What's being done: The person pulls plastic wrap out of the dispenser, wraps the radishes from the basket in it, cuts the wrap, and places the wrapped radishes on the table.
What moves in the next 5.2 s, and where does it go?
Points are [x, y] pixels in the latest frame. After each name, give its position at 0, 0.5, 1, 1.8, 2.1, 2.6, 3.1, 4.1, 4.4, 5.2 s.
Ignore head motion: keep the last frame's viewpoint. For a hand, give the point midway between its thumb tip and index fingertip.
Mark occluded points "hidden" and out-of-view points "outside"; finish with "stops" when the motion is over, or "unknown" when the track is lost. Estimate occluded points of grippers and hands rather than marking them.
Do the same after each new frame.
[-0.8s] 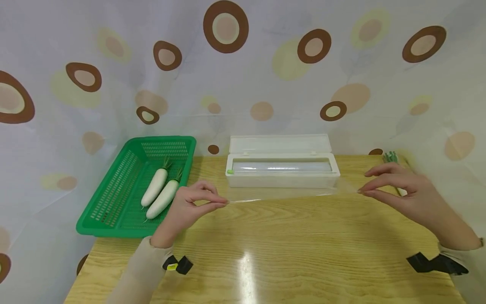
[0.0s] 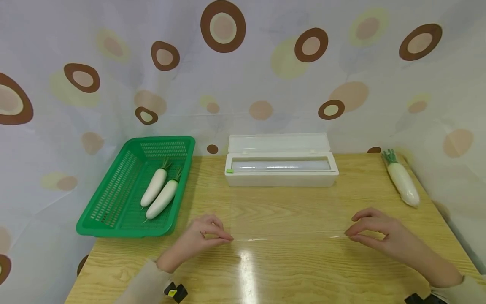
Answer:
left hand: [236, 237] [239, 244] [240, 249] [242, 244] [244, 241] [244, 239] [239, 225] [166, 166] [166, 173] [164, 183]
right hand: [353, 235] [342, 245] [336, 248] [335, 243] [331, 235] stops

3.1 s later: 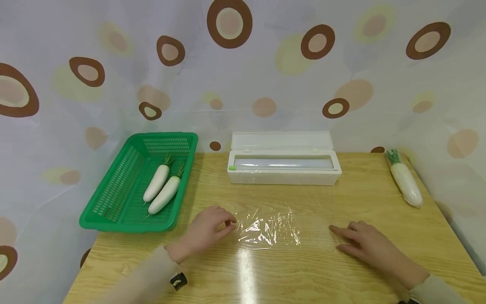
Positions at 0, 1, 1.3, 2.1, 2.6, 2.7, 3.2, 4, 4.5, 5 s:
white radish with green top: [157, 182] [157, 182] [158, 182] [157, 179] [151, 162] [154, 159] [195, 159] [278, 218] [288, 222] [287, 222]
left hand: [241, 222] [169, 162] [169, 169] [166, 179] [161, 163] [162, 160] [202, 161] [278, 217] [288, 221] [287, 220]

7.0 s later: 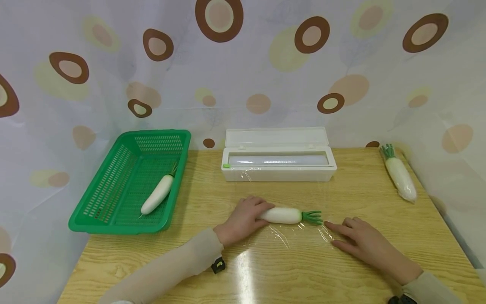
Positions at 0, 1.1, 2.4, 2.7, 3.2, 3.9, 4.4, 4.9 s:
clear plastic wrap sheet: [280, 208] [282, 207] [282, 202] [282, 196] stops
left hand: [277, 212] [264, 215] [236, 213] [239, 205] [240, 200] [262, 204] [277, 208] [276, 209]
right hand: [331, 230] [334, 236] [338, 219] [339, 212] [335, 207] [307, 205] [294, 207] [296, 209]

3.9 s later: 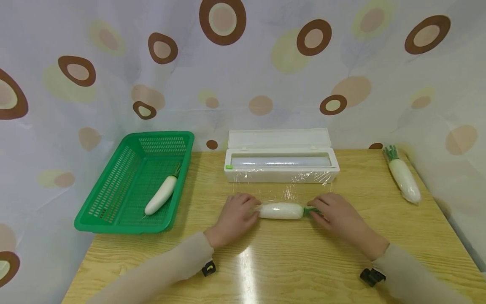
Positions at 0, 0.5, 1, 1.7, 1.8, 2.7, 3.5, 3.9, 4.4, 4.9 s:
clear plastic wrap sheet: [283, 198] [283, 197] [283, 198] [282, 197] [282, 196] [282, 189] [283, 184] [283, 184] [282, 185] [257, 180]
white radish with green top: [281, 211] [282, 210] [283, 212] [282, 212] [282, 210] [282, 200] [281, 191] [280, 191] [279, 192] [265, 187]
left hand: [264, 205] [280, 209] [278, 210] [277, 208] [276, 207] [275, 200] [271, 191] [268, 191] [269, 190] [257, 181]
right hand: [309, 206] [296, 208] [299, 210] [299, 210] [299, 209] [301, 199] [302, 191] [304, 191] [304, 191] [300, 183]

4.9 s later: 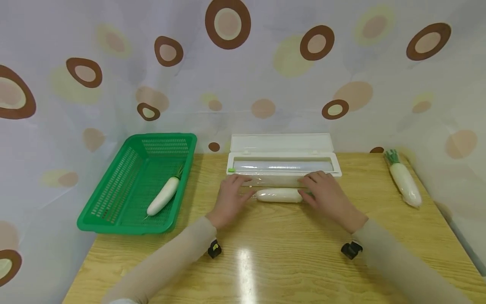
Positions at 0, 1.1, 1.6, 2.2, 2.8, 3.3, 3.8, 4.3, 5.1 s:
small green slide cutter: [232, 170] [232, 170] [233, 171] [238, 171] [265, 170] [281, 171] [291, 171] [310, 170] [330, 171]
left hand: [259, 183] [240, 167] stops
right hand: [302, 186] [242, 168] [239, 171] [245, 170] [270, 170] [286, 171] [296, 171] [315, 173] [333, 172]

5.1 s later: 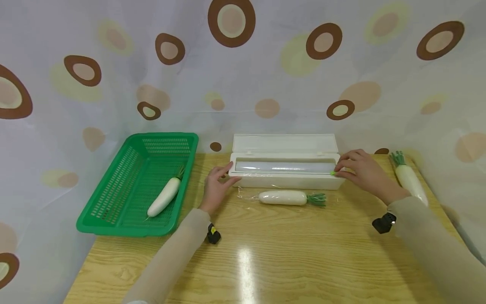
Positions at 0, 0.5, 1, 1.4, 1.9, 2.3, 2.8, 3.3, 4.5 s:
clear plastic wrap sheet: [286, 192] [286, 192] [286, 192] [286, 192] [286, 192] [289, 196] [289, 198] [289, 201] [286, 220]
white radish with green top: [284, 198] [284, 198] [284, 198] [284, 198] [284, 198] [295, 207] [295, 211] [295, 215] [289, 229]
left hand: [243, 169] [242, 169] [243, 169] [241, 167] [252, 175] [281, 205] [279, 204] [278, 206] [275, 223]
right hand: [337, 174] [342, 174] [345, 174] [346, 171] [325, 181] [305, 206] [306, 206] [306, 210] [304, 227]

